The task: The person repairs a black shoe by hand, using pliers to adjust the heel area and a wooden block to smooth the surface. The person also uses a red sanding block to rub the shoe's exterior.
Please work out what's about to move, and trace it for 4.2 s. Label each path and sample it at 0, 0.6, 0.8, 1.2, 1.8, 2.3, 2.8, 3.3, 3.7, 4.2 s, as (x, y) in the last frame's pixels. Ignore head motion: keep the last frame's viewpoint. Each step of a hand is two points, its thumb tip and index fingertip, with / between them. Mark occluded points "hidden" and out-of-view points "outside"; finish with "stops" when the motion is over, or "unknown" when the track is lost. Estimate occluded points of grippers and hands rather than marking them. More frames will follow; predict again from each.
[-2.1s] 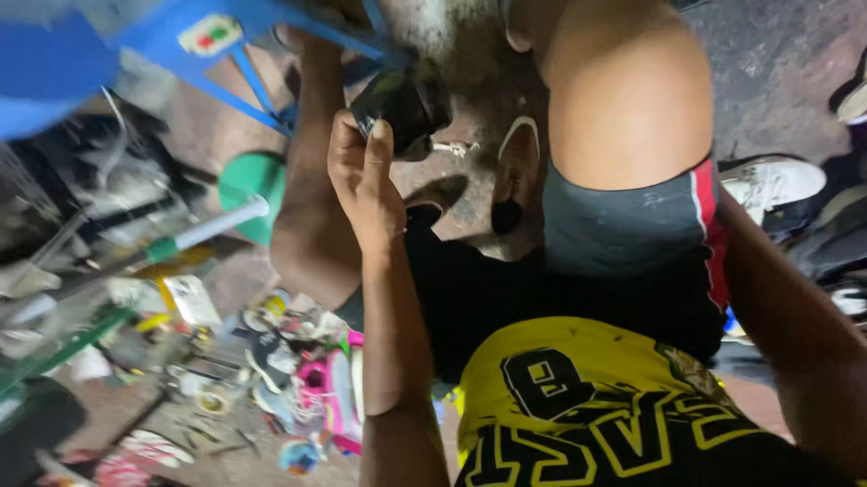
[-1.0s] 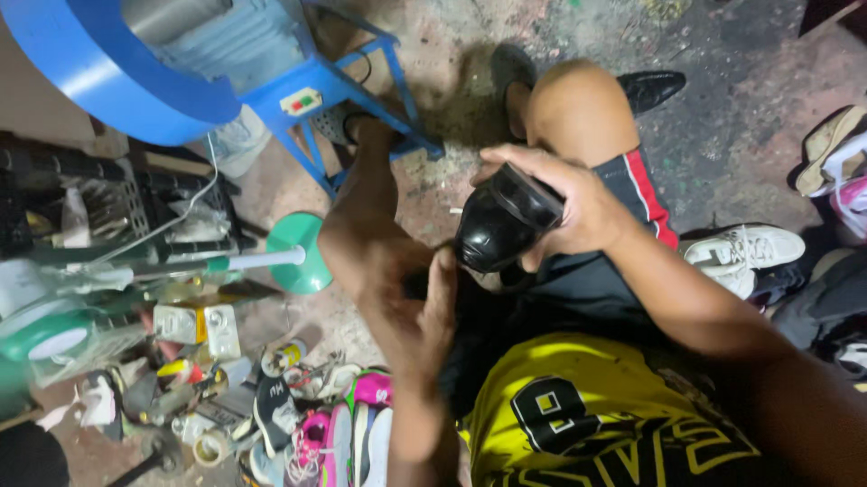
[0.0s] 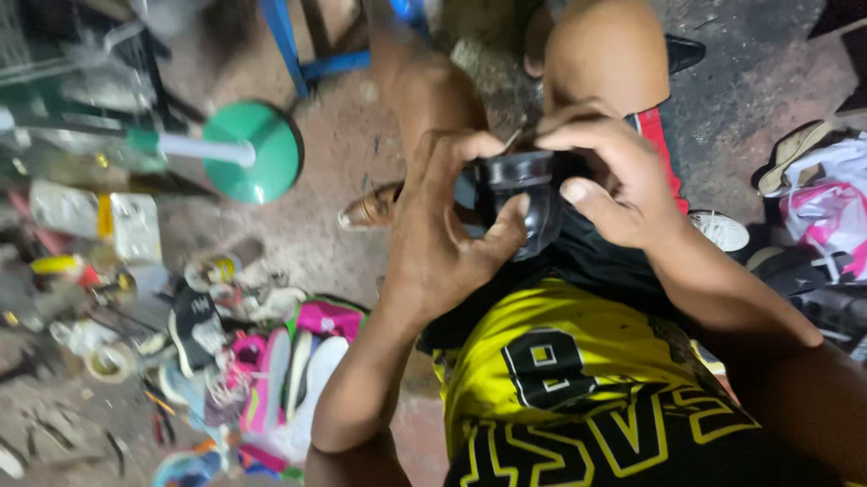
black leather lace-up shoe: (519, 200) (508, 221) (506, 214) (517, 208) (540, 218) (542, 213) stops
left hand: (519, 200)/(495, 148) (520, 236)/(481, 186) (518, 231)/(479, 182) (533, 221)/(498, 172) (539, 217)/(515, 190) (545, 215)/(524, 193) (547, 217)/(524, 194) (548, 213)/(525, 190) stops
right hand: (566, 190)/(555, 140) (540, 215)/(528, 173) (544, 210)/(523, 167) (555, 215)/(533, 171) (551, 215)/(541, 179) (544, 209)/(538, 183) (551, 214)/(547, 193) (553, 217)/(551, 194) (552, 214)/(552, 193) (550, 210)/(550, 193)

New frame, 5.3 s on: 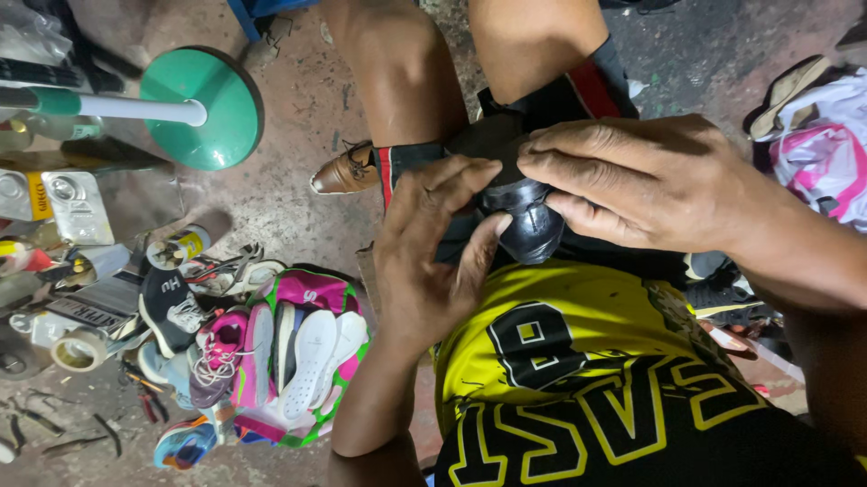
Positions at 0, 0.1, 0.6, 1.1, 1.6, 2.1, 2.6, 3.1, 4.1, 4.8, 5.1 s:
black leather lace-up shoe: (518, 200) (521, 201) (524, 193) (523, 179) (460, 169) (486, 143) (562, 140) (300, 314) (356, 477) (353, 452) (343, 450)
left hand: (507, 217)/(488, 166) (509, 219)/(490, 173) (451, 236)/(468, 166) (469, 273)/(451, 201) (458, 237)/(455, 174) (384, 248)/(474, 136) (520, 274)/(567, 136) (248, 422)/(264, 350) outside (285, 481)/(326, 467) outside/(297, 485)
right hand: (546, 207)/(531, 168) (556, 204)/(538, 169) (553, 186)/(546, 158) (564, 158)/(562, 121) (556, 187)/(522, 143) (614, 224)/(585, 167) (680, 260)/(665, 199) (503, 136)/(466, 126) (282, 249)/(273, 236) (285, 276)/(277, 260) (285, 266)/(283, 251)

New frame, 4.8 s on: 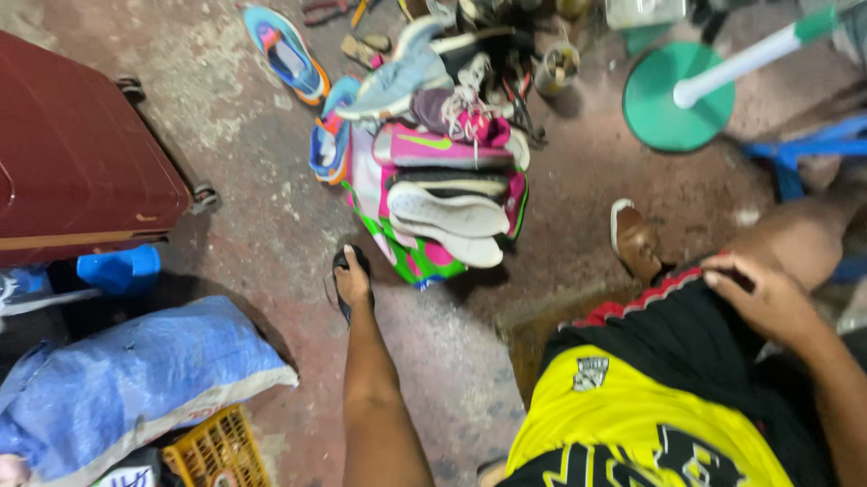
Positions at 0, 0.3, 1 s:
black leather lace-up shoe: (348, 284) (354, 275) (329, 240)
left hand: (343, 225)/(333, 258) (313, 221)/(319, 230) (273, 154)/(244, 160)
right hand: (700, 273)/(697, 256) (709, 272)/(701, 260) (626, 224)/(627, 216)

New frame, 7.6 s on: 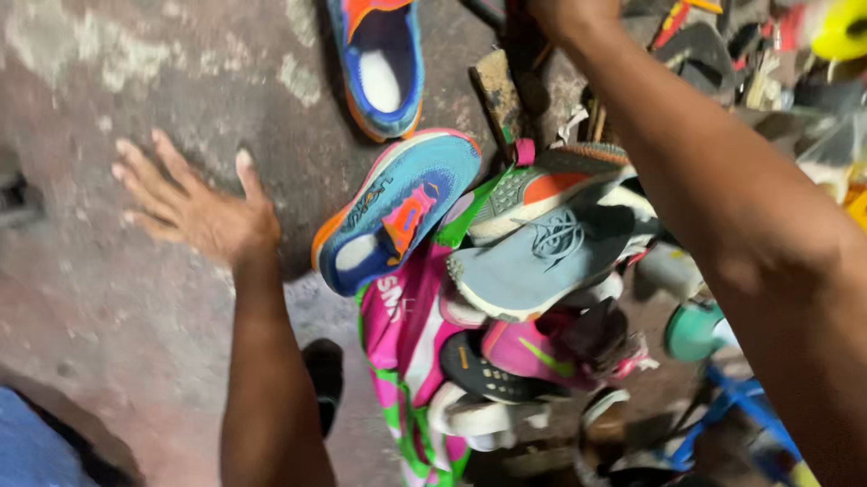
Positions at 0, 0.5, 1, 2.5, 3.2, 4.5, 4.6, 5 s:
black leather lace-up shoe: (322, 383) (322, 383) hidden outside outside outside stops

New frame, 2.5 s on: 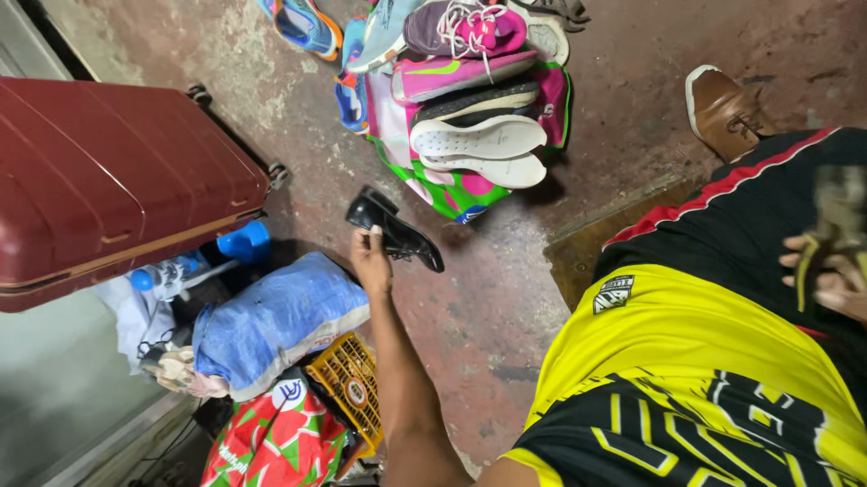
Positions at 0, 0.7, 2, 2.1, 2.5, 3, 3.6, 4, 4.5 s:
black leather lace-up shoe: (394, 230) (859, 161) outside outside outside outside outside outside outside
pliers with yellow and black handles: (829, 237) outside outside outside outside outside outside outside outside
left hand: (376, 209)/(378, 220) outside outside outside outside outside outside outside outside
right hand: (781, 266)/(769, 220) outside outside outside outside outside outside outside outside

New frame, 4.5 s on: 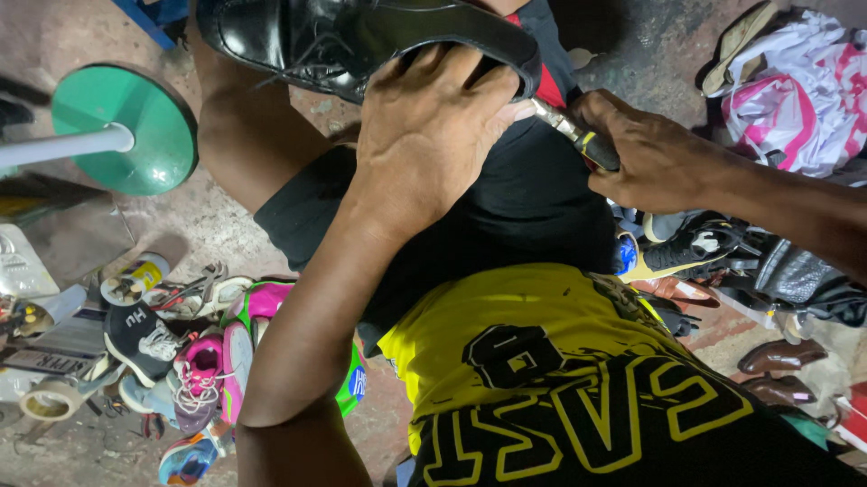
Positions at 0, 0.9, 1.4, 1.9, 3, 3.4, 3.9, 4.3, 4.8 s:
black leather lace-up shoe: (366, 38) (402, 40) (389, 43) (378, 51) (364, 35) (389, 52) (376, 65) (367, 66) (439, 56)
pliers with yellow and black handles: (578, 135) (586, 130) (586, 136) (582, 126) (579, 124) (580, 125) (576, 126) (573, 126) (631, 113)
left hand: (526, 118)/(509, 87) (528, 115)/(505, 86) (515, 115)/(487, 95) (520, 125)/(494, 99) (510, 114)/(503, 96) (511, 114)/(494, 85) (513, 113)/(489, 98) (499, 122)/(483, 99) (448, 104)/(450, 75)
right hand: (596, 178)/(592, 115) (606, 176)/(595, 109) (610, 181)/(585, 98) (606, 172)/(595, 96) (599, 172)/(603, 109) (606, 175)/(599, 92) (604, 172)/(599, 93) (594, 170)/(592, 102) (618, 174)/(594, 102)

